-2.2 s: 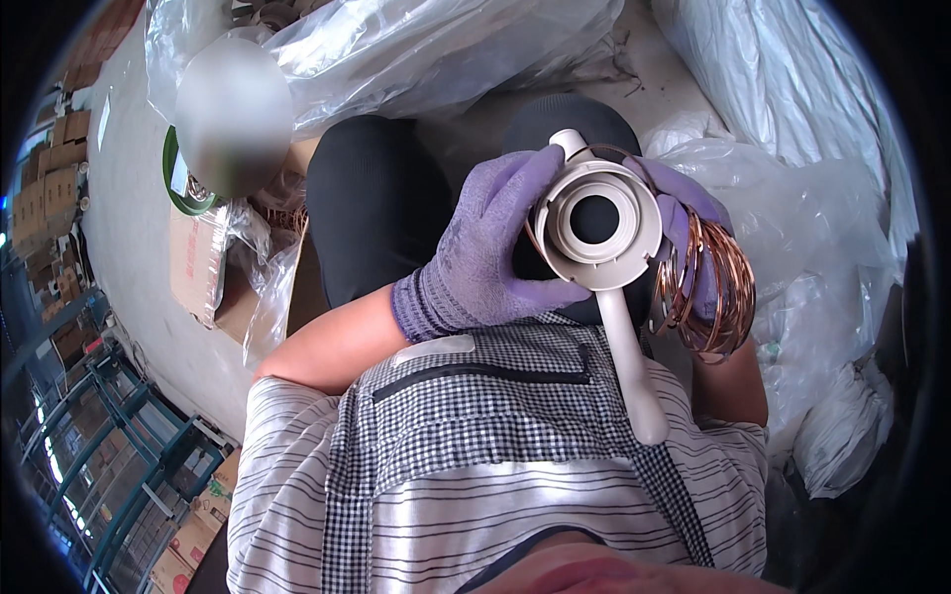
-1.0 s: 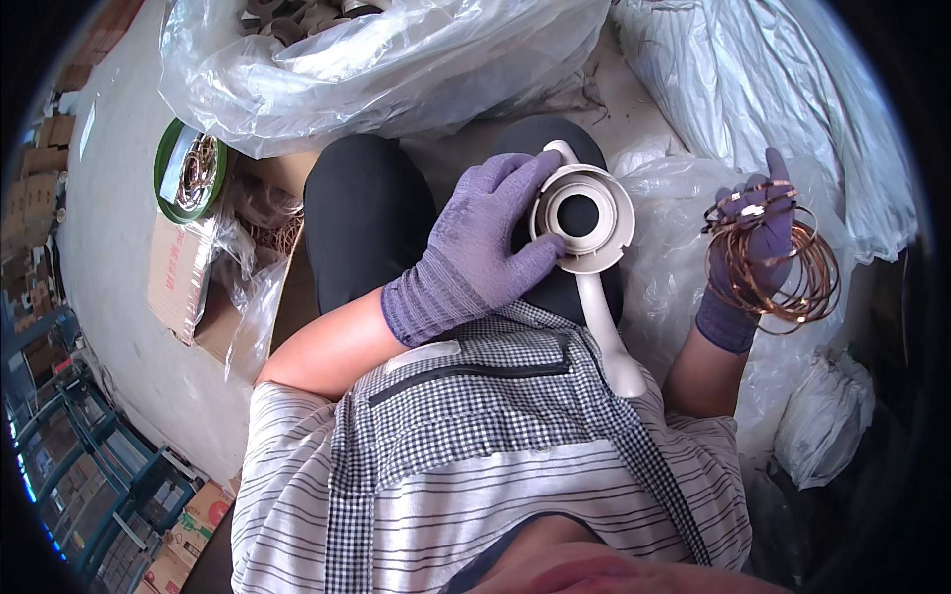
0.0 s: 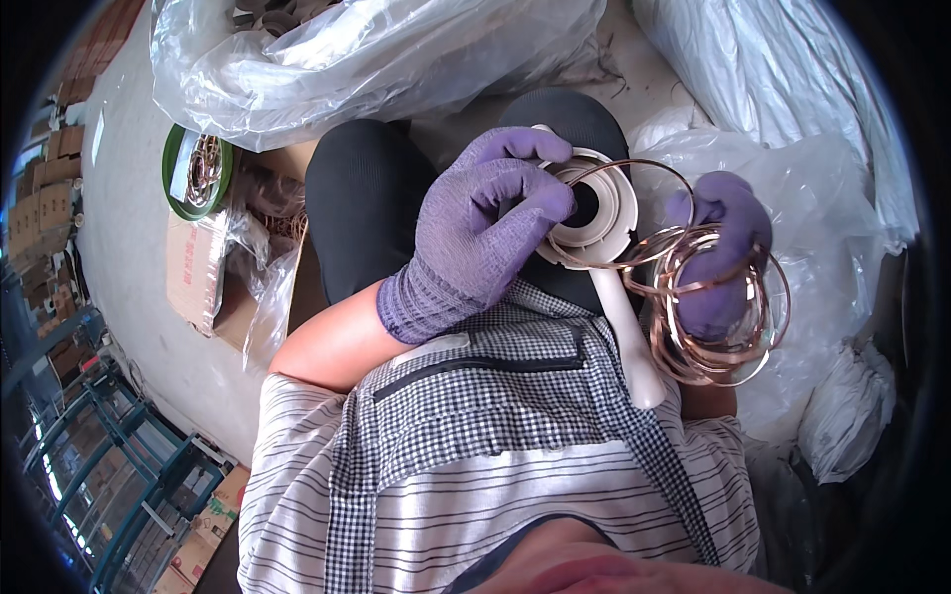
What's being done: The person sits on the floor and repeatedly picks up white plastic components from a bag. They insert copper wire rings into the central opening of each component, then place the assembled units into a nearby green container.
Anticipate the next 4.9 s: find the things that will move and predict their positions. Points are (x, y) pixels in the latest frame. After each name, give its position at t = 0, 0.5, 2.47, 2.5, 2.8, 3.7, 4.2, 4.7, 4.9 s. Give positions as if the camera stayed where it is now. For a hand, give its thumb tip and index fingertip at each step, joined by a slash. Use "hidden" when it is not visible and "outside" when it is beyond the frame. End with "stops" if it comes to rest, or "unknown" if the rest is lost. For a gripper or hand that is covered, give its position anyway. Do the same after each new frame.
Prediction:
white plastic jug top with handle: (588, 211) (590, 212) (598, 220) (593, 220) (599, 249) (598, 211) stops
bunch of copper rings: (713, 304) (731, 302) (706, 326) (704, 317) (685, 294) (668, 295) (669, 298) (710, 287) (708, 278)
copper ring: (620, 214) (627, 215) (603, 217) (597, 220) (592, 235) (602, 210) stops
left hand: (560, 201)/(562, 209) (549, 188)/(564, 201) (560, 184)/(570, 157) (562, 184)/(577, 150) (575, 197)/(597, 155) (570, 190)/(580, 143) (566, 189)/(588, 150) (583, 298)/(580, 148) (582, 290)/(587, 148)
right hand: (734, 220)/(711, 188) (734, 217)/(705, 181) (679, 237)/(653, 228) (676, 227)/(649, 218) (623, 200)/(625, 175) (644, 203)/(648, 169) (643, 201)/(647, 176) (661, 196)/(642, 174) (660, 193)/(642, 163)

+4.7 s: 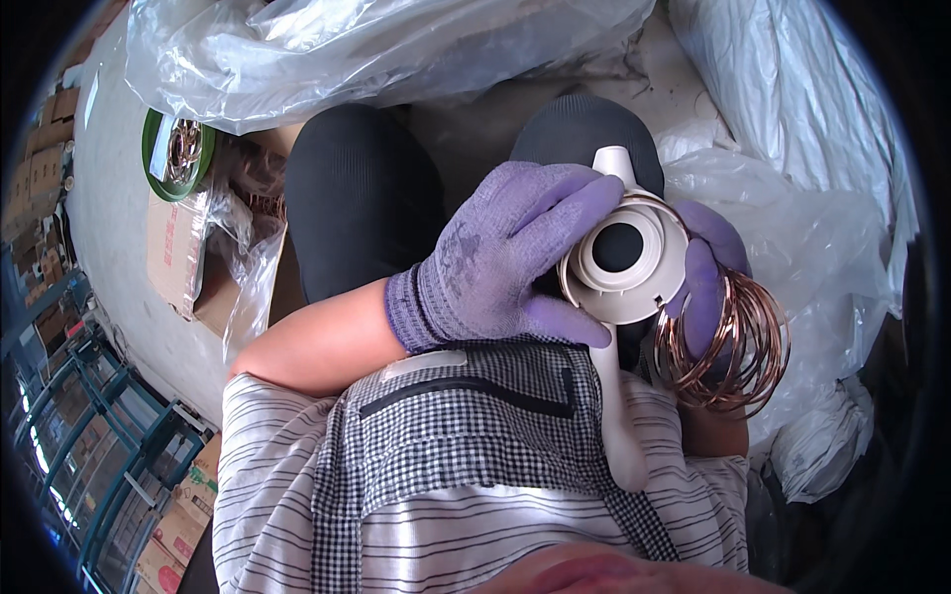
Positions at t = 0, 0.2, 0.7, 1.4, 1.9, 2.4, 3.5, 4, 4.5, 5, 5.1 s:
white plastic jug top with handle: (623, 258) (623, 251) (623, 246) (604, 241) (591, 337) (596, 327) (661, 323) (683, 322) (737, 316) hidden hidden
bunch of copper rings: (722, 342) (723, 332) (715, 315) (718, 348) (664, 429) (657, 404) (677, 399) (653, 403) (730, 408) (779, 398) (783, 408)
copper ring: (624, 255) (625, 251) (624, 241) (605, 237) (608, 333) (614, 312) (675, 296) (721, 353) (763, 312) hidden hidden
left hand: (594, 345)/(620, 185) (594, 336)/(628, 185) (595, 312)/(616, 175) (602, 321)/(616, 150) (557, 328)/(594, 251) (549, 322)/(578, 299) (610, 391)/(609, 318) (610, 380)/(679, 352) (609, 365)/(683, 267) outside outside
right hand: (690, 236)/(670, 205) (689, 235)/(673, 194) (665, 241)/(659, 184) (669, 272)/(675, 191) (615, 366)/(678, 288) (610, 353)/(650, 283) (649, 298)/(701, 268) (716, 326)/(738, 301) (789, 352)/(802, 322) (806, 388)/(815, 366) (821, 401)/(822, 370)

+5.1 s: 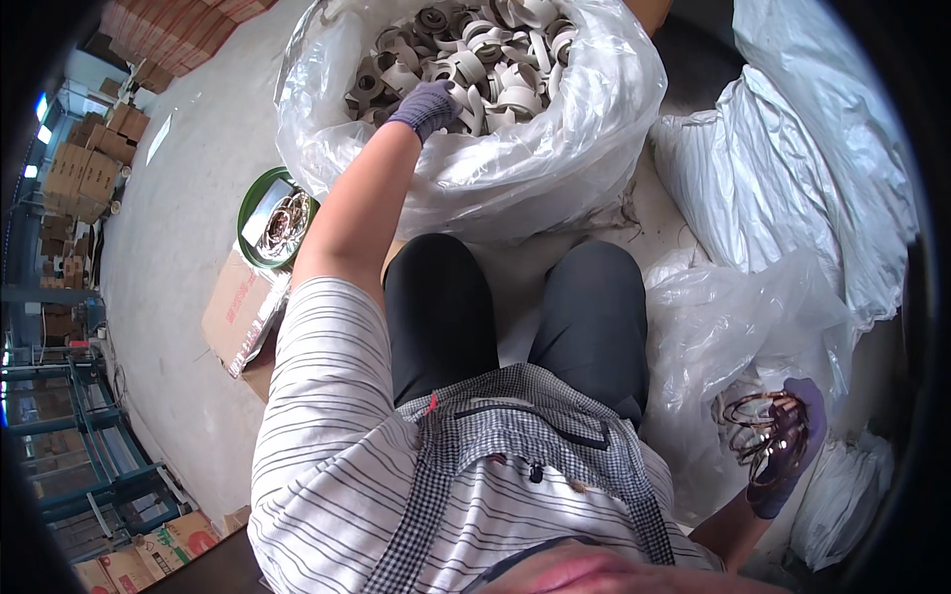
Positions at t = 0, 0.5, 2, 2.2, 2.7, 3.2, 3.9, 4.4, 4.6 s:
white plastic jug top with handle: hidden (447, 111) (564, 342) (558, 342) (594, 344) (607, 350) (603, 333) (605, 349) (605, 349)
bunch of copper rings: (765, 432) (733, 386) (651, 432) (653, 428) (662, 365) (659, 362) (635, 388) (668, 408) (739, 427)
copper ring: hidden hidden hidden hidden hidden hidden (619, 376) (618, 350) (620, 355)
left hand: (447, 112)/(443, 88) (439, 100)/(432, 86) (561, 224)/(552, 203) (525, 226)/(505, 210) (566, 457)/(560, 424) (591, 410)/(604, 387) (599, 386)/(602, 367) (582, 349)/(585, 354) (581, 341)/(586, 349)
right hand: (796, 409)/(791, 391) (728, 330)/(715, 346) (622, 385)/(600, 349) (623, 380)/(604, 346) (633, 320)/(622, 294) (631, 329)/(629, 294) (640, 331)/(638, 298) (685, 348)/(682, 318) (769, 369)/(766, 371)

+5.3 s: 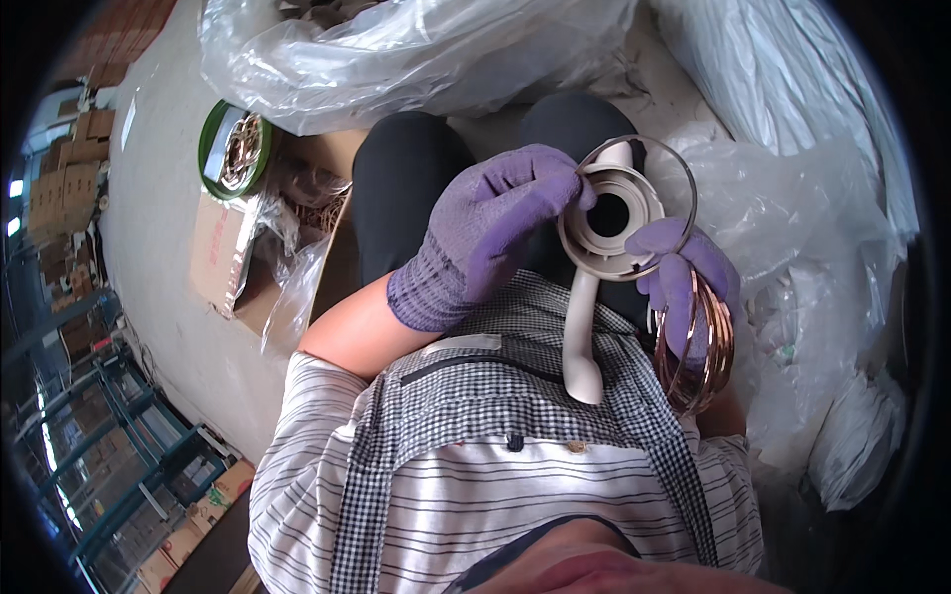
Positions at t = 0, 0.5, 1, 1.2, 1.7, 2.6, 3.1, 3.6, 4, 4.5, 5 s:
white plastic jug top with handle: (609, 220) (615, 212) (608, 211) (609, 202) (608, 198) (615, 208) (618, 207) (620, 205) (625, 209) stops
bunch of copper rings: (695, 342) (693, 322) (687, 326) (669, 325) (667, 324) (721, 319) (714, 313) (711, 314) (720, 308) (722, 316) (714, 319)
copper ring: (629, 206) (246, 141) hidden hidden hidden hidden hidden hidden hidden hidden hidden
copper ring: hidden hidden hidden (647, 299) (630, 301) (647, 257) (643, 231) (653, 245) (635, 206) (644, 211) (641, 201)
left hand: (550, 177)/(575, 193) (237, 156)/(237, 156) (377, 154)/(376, 123) (614, 322)/(620, 288) (606, 290)/(620, 294) (582, 231)/(604, 257) (572, 207)/(597, 240) (572, 212)/(594, 248) (567, 231)/(599, 211) (578, 234)/(609, 218) (588, 240)/(607, 183)
right hand: (659, 264)/(645, 243) (659, 244)/(647, 230) (653, 249)/(635, 209) (635, 262)/(631, 211) (639, 243)/(631, 204) (687, 228)/(658, 206) (675, 231)/(656, 214) (676, 232)/(659, 217) (684, 224)/(660, 216) (692, 223)/(675, 212) (683, 232)/(674, 224)

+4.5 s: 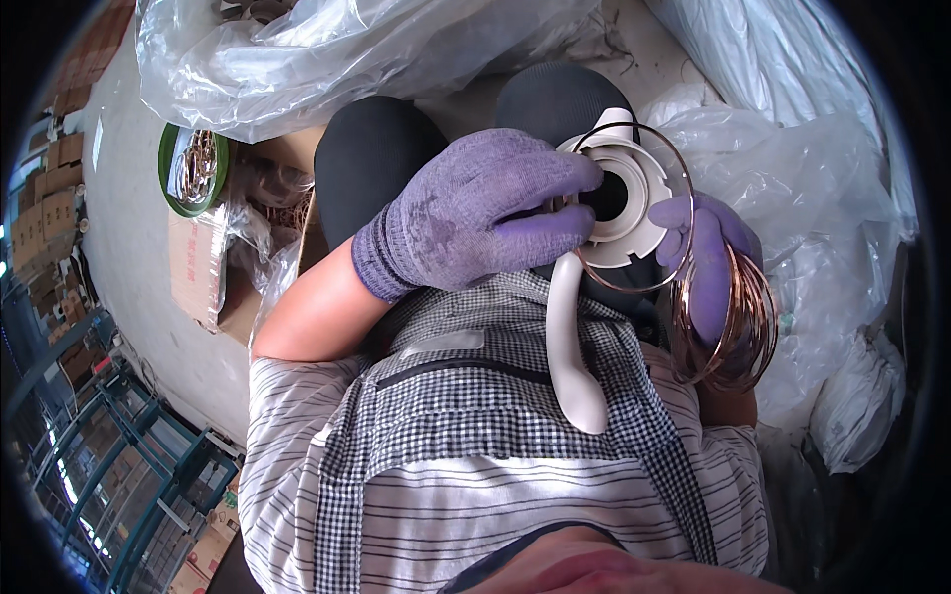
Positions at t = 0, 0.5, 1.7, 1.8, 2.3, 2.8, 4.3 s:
bunch of copper rings: (722, 318) (714, 320) (713, 316) (713, 310) (707, 294) (676, 304) (656, 299)
copper ring: (632, 206) (628, 197) (627, 186) (638, 174) (612, 210) (607, 216) (621, 220)
left hand: (555, 235)/(591, 218) (568, 244)/(587, 179) (591, 194)/(593, 103) (594, 165)/(615, 104) (644, 170)/(657, 148) (639, 167)/(652, 154) (583, 207)/(592, 154)
right hand: (688, 212)/(668, 199) (677, 221)/(666, 210) (675, 219)/(667, 202) (672, 218)/(663, 211) (653, 216)/(662, 213) (626, 231)/(659, 223) (646, 218)/(649, 158)

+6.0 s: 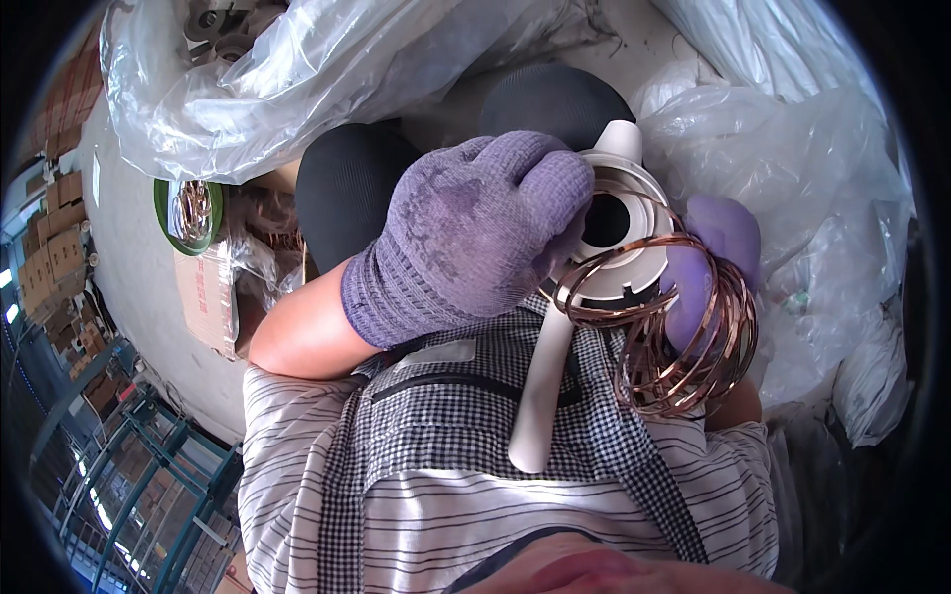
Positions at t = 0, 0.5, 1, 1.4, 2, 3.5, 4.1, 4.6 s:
white plastic jug top with handle: (609, 232) (607, 232) (608, 240) (614, 247) (625, 221) (597, 191) (593, 193) (594, 203)
bunch of copper rings: (676, 324) (679, 324) (676, 322) (667, 309) (716, 289) (707, 293) (670, 303) (666, 313)
copper ring: (612, 248) (615, 248) (612, 237) (618, 236) (634, 221) (608, 191) (595, 194) (596, 206)
left hand: (567, 211)/(573, 179) (590, 208)/(585, 180) (609, 169)/(608, 174) (607, 243)/(634, 163) (594, 310)/(604, 145) (577, 264)/(561, 87) (570, 255)/(579, 100) (576, 284)/(582, 113)
right hand: (657, 243)/(671, 200) (660, 245)/(650, 216) (653, 235)/(660, 188) (625, 237)/(618, 190) (736, 202)/(730, 170) (669, 194)/(668, 131) (629, 232)/(655, 140) (615, 256)/(650, 160)

